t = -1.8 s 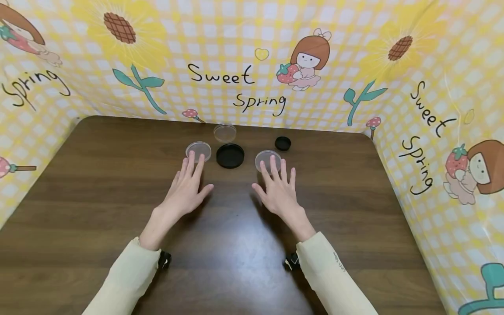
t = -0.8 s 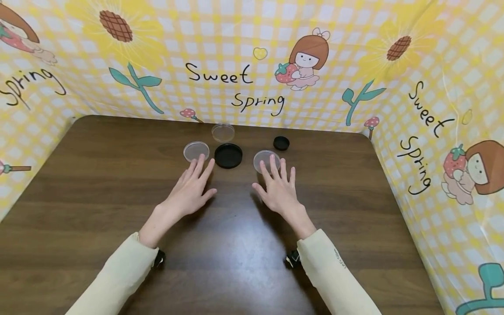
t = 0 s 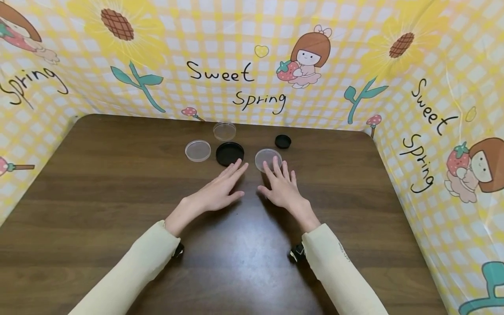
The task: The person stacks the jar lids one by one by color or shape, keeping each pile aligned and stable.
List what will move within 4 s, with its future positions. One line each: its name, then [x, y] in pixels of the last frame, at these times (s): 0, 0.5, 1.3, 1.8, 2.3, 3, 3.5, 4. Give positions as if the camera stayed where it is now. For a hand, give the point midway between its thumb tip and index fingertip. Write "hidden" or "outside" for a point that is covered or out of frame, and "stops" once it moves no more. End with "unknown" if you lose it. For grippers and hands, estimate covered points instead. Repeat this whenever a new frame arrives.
large clear plastic lid: [268, 160] [268, 160] [269, 160] [268, 161] [267, 165] [262, 176] [258, 188] [260, 192]
left hand: [237, 178] [249, 173] [255, 161] [254, 160] [253, 162] [250, 175] [247, 186] [248, 190]
right hand: [253, 173] [257, 170] [265, 160] [265, 160] [262, 164] [259, 175] [256, 186] [258, 190]

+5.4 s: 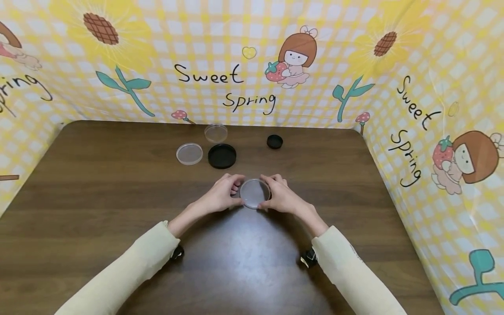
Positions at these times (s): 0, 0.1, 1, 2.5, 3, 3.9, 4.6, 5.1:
medium clear plastic lid: [189, 154] [189, 154] [189, 154] [189, 154] [188, 154] [181, 159] [180, 163] [179, 163]
left hand: [236, 190] [236, 189] [202, 181] [170, 157] [172, 155] [170, 161] [167, 163] [167, 165]
right hand: [250, 189] [252, 188] [226, 175] [189, 154] [187, 153] [182, 159] [180, 162] [180, 162]

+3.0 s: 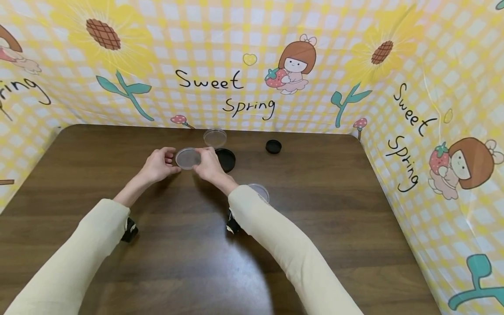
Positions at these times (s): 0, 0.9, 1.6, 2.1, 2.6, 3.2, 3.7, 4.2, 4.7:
medium clear plastic lid: [187, 158] [181, 164] [179, 167] [179, 168] [180, 169] [192, 172] [203, 176] [216, 180] [230, 186]
left hand: [171, 159] [169, 165] [166, 168] [166, 169] [167, 170] [175, 173] [187, 176] [199, 181] [213, 186]
right hand: [187, 157] [181, 163] [179, 167] [179, 167] [180, 167] [191, 169] [202, 173] [215, 178] [229, 184]

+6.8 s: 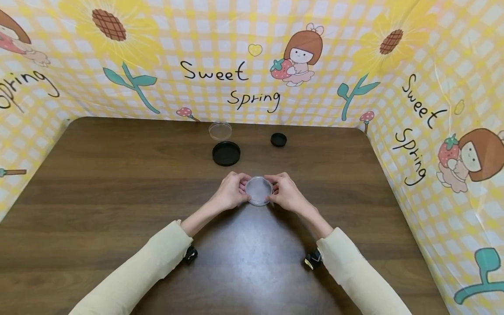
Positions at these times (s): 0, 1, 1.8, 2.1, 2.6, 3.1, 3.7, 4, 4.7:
left hand: [242, 188] [242, 188] [241, 188] [238, 184] [221, 173] [204, 169] [197, 155] [192, 144] [196, 133]
right hand: [257, 187] [257, 188] [256, 184] [255, 180] [250, 174] [245, 168] [236, 150] [230, 145] [222, 133]

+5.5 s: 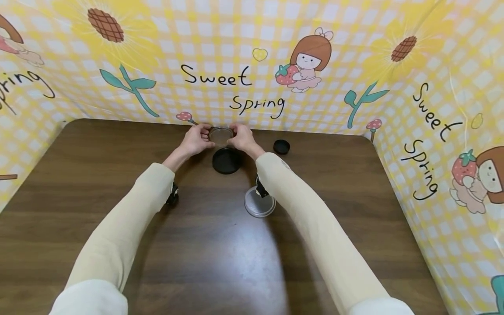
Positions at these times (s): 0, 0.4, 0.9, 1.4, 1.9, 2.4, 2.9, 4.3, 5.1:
small clear plastic lid: [220, 136] [220, 136] [220, 136] [220, 135] [221, 136] [221, 137] [221, 138] [231, 152] [241, 166]
left hand: [206, 136] [207, 136] [207, 136] [206, 135] [206, 135] [206, 137] [207, 140] [217, 152] [226, 166]
right hand: [221, 134] [218, 134] [218, 135] [218, 134] [218, 132] [219, 135] [218, 138] [229, 151] [239, 165]

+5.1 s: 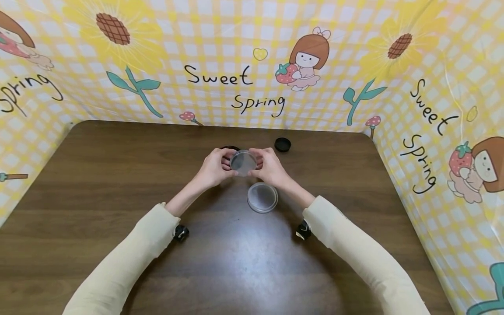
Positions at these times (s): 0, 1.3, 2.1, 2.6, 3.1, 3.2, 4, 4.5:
small clear plastic lid: [243, 163] [262, 192] stops
left hand: [229, 163] [248, 192] [248, 194] [248, 193] [245, 192] [243, 192] [202, 170] [207, 162]
right hand: [241, 162] [260, 191] [260, 193] [260, 193] [260, 192] [259, 191] [245, 172] [236, 159]

